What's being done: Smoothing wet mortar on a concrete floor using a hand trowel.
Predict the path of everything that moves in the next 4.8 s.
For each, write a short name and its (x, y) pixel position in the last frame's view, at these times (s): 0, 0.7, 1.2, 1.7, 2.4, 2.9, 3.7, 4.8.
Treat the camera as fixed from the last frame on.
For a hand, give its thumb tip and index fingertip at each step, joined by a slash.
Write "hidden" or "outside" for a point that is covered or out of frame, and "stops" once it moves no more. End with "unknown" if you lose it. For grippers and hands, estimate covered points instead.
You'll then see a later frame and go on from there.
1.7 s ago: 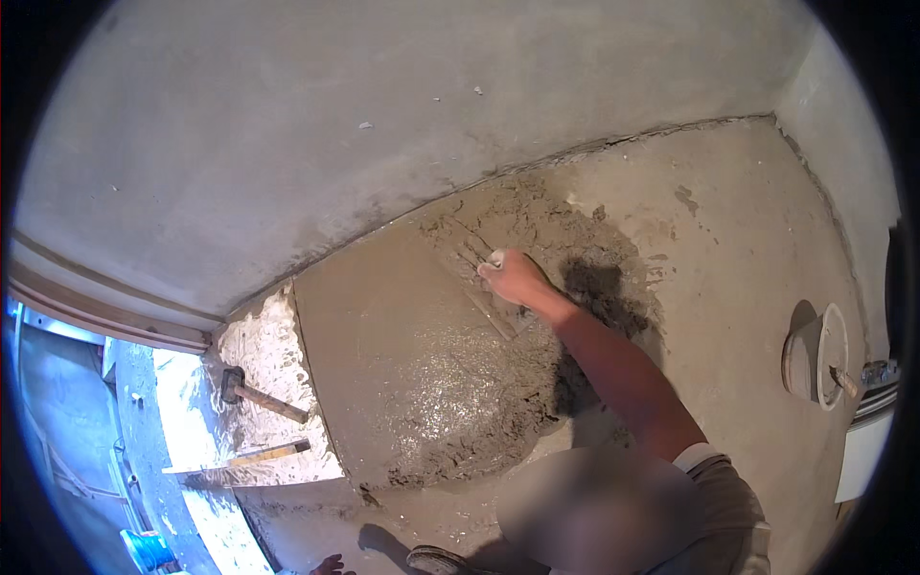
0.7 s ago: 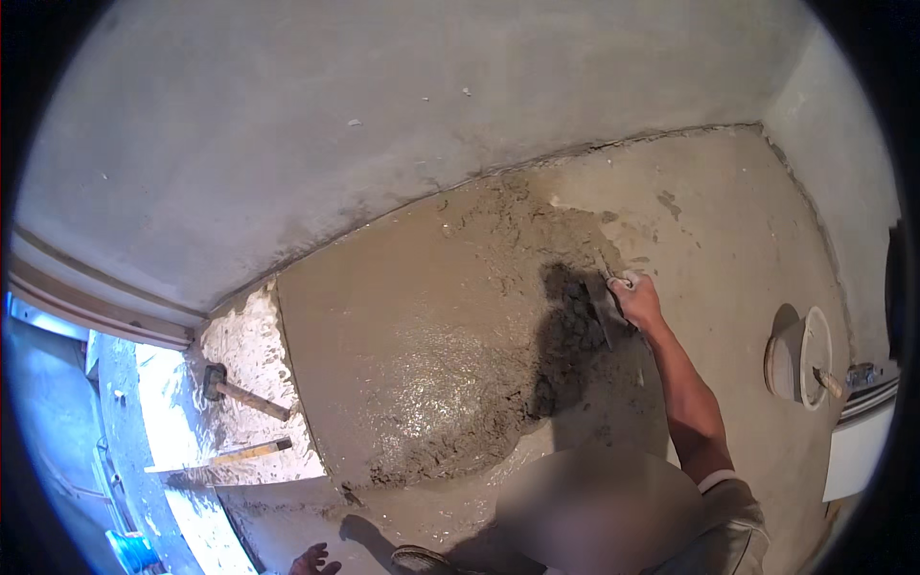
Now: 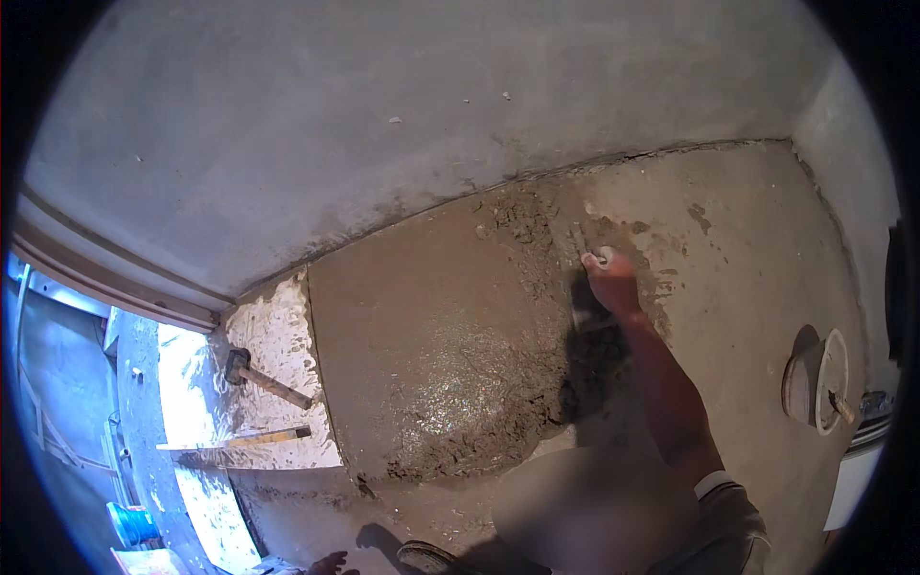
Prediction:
rectangular hand trowel: (586, 256) (539, 248) (511, 265) (387, 307) (365, 309) (403, 274) (342, 309) (347, 313)
left hand: (355, 571)/(342, 549) (353, 570)/(339, 549) (360, 573)/(344, 553) outside/(349, 568) outside outside outside/(354, 574) outside/(354, 566)
right hand: (581, 257)/(594, 256) (530, 256)/(545, 252) (501, 266)/(521, 261) (386, 310)/(400, 298) (349, 320)/(369, 303) (411, 325)/(398, 304) (326, 325)/(329, 318) (337, 331)/(337, 323)

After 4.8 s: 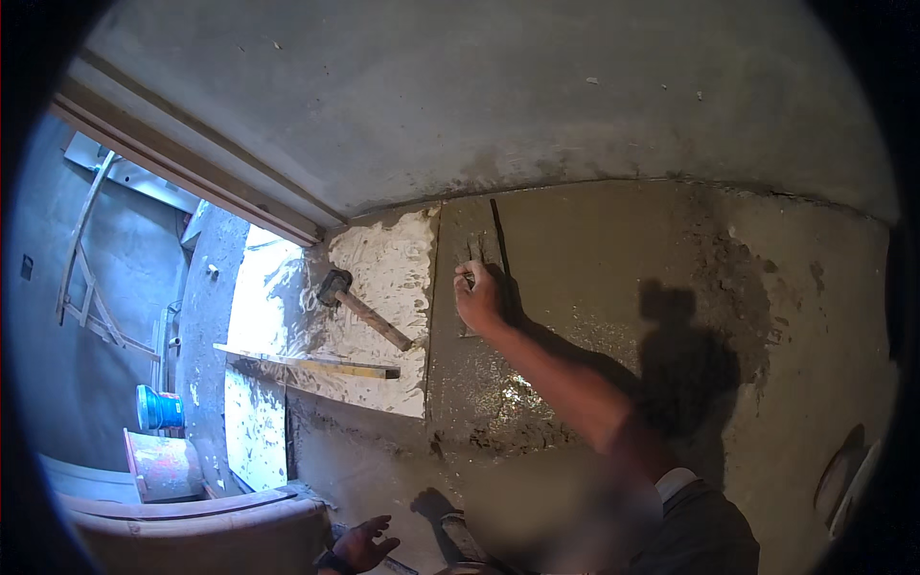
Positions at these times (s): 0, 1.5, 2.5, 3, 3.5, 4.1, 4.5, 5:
rectangular hand trowel: (473, 262) (468, 301) (640, 270) (738, 343) (765, 379) (731, 399) (753, 407) (731, 400)
left hand: (398, 545)/(385, 520) (394, 553)/(384, 528) (403, 526)/(392, 500) (408, 459)/(399, 426) (405, 426)/(400, 389) (385, 419)/(380, 380) (418, 373)/(409, 345) (435, 277)/(414, 259)
right hand: (456, 277)/(459, 269) (439, 325)/(437, 323) (632, 259)/(629, 256) (746, 373)/(750, 360) (764, 389)/(767, 389) (729, 408)/(742, 395) (755, 418)/(762, 414) (759, 403)/(745, 416)

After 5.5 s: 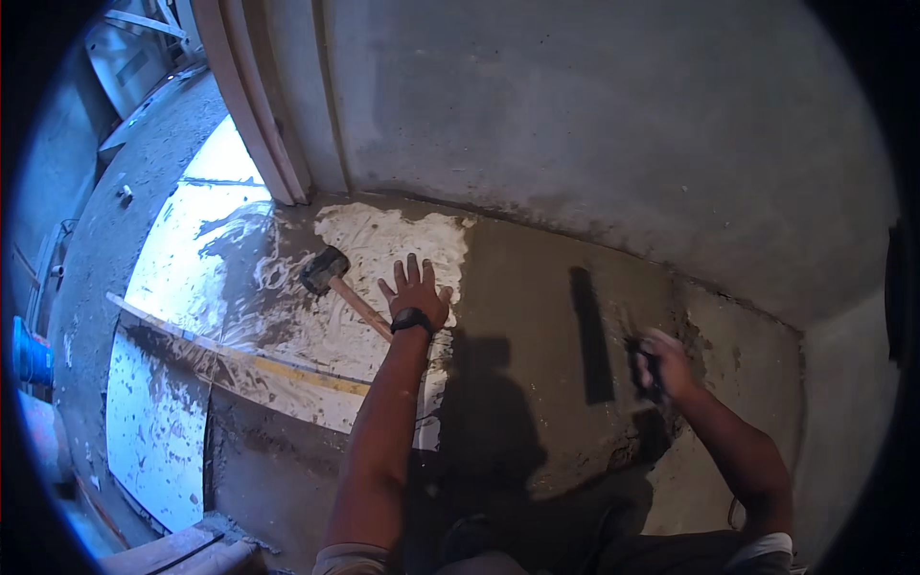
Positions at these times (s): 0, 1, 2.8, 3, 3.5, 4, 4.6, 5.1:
rectangular hand trowel: (630, 342) (550, 273) (553, 302) (546, 310) (568, 311) (532, 300) (499, 281) (597, 309)
right hand: (647, 339)/(638, 342) (539, 301)/(561, 278) (544, 298)/(548, 301) (545, 307)/(552, 308) (567, 308)/(576, 308) (534, 305)/(539, 304) (486, 282)/(504, 282) (593, 305)/(595, 308)

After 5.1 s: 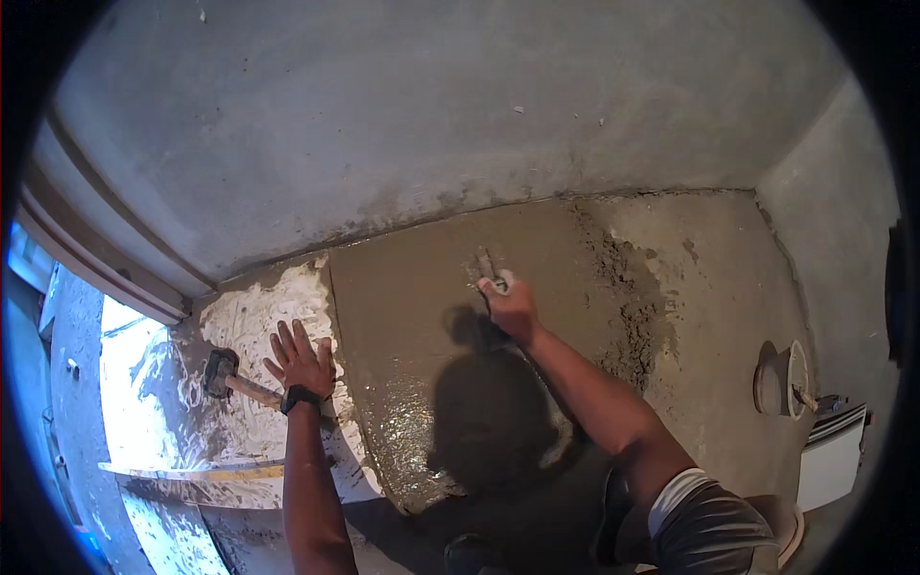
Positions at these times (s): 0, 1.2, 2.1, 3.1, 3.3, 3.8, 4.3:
rectangular hand trowel: (493, 280) (473, 401) (650, 423) (506, 433) (487, 431) (470, 429) (483, 436)
right hand: (484, 279)/(493, 279) (489, 397)/(488, 380) (651, 426)/(647, 430) (529, 466)/(536, 437) (504, 479)/(510, 441) (503, 475)/(500, 435) (513, 470)/(501, 433)

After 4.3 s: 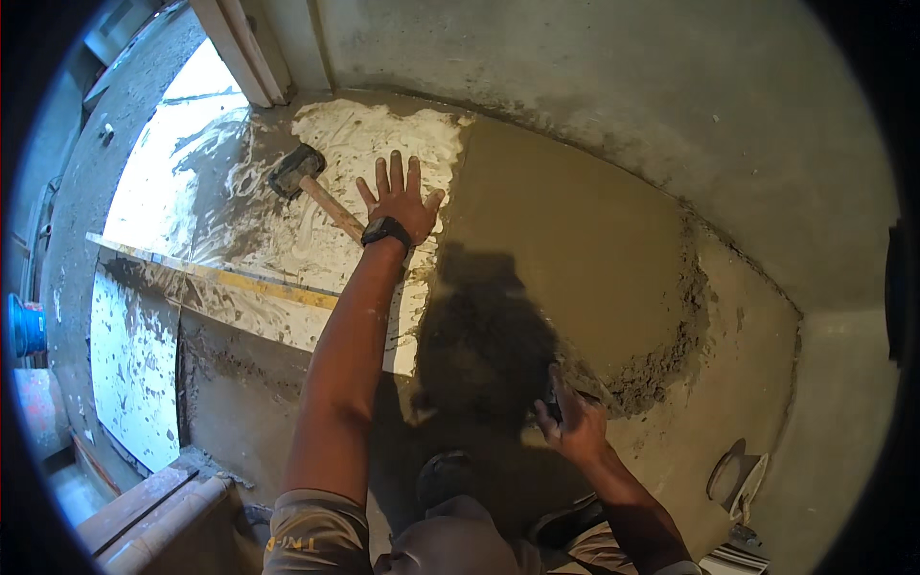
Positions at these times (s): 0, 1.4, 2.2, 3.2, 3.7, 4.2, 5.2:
rectangular hand trowel: (529, 359) (511, 361) (523, 254) (528, 197) (530, 258) (550, 320) (486, 285)
right hand: (537, 405)/(550, 365) (545, 389)/(545, 358) (545, 278)/(549, 255) (553, 225)/(557, 212) (555, 284)/(557, 266) (580, 354)/(589, 331) (470, 324)/(473, 304)

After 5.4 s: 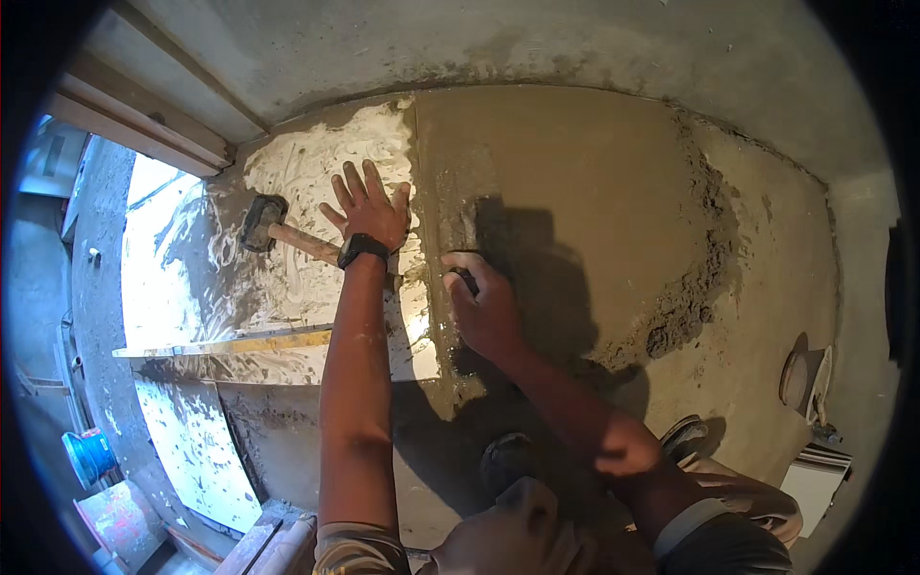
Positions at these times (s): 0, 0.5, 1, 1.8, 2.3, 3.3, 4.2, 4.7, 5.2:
rectangular hand trowel: (463, 244) (464, 299) (500, 290) (481, 297) (566, 311) (450, 150) (486, 389) (477, 317) (471, 320)
right hand: (449, 283)/(448, 265) (450, 333)/(444, 320) (490, 332)/(480, 325) (472, 342)/(467, 333) (545, 356)/(538, 353) (424, 171)/(422, 168) (466, 453)/(460, 448) (460, 356)/(454, 349) (454, 362)/(447, 349)

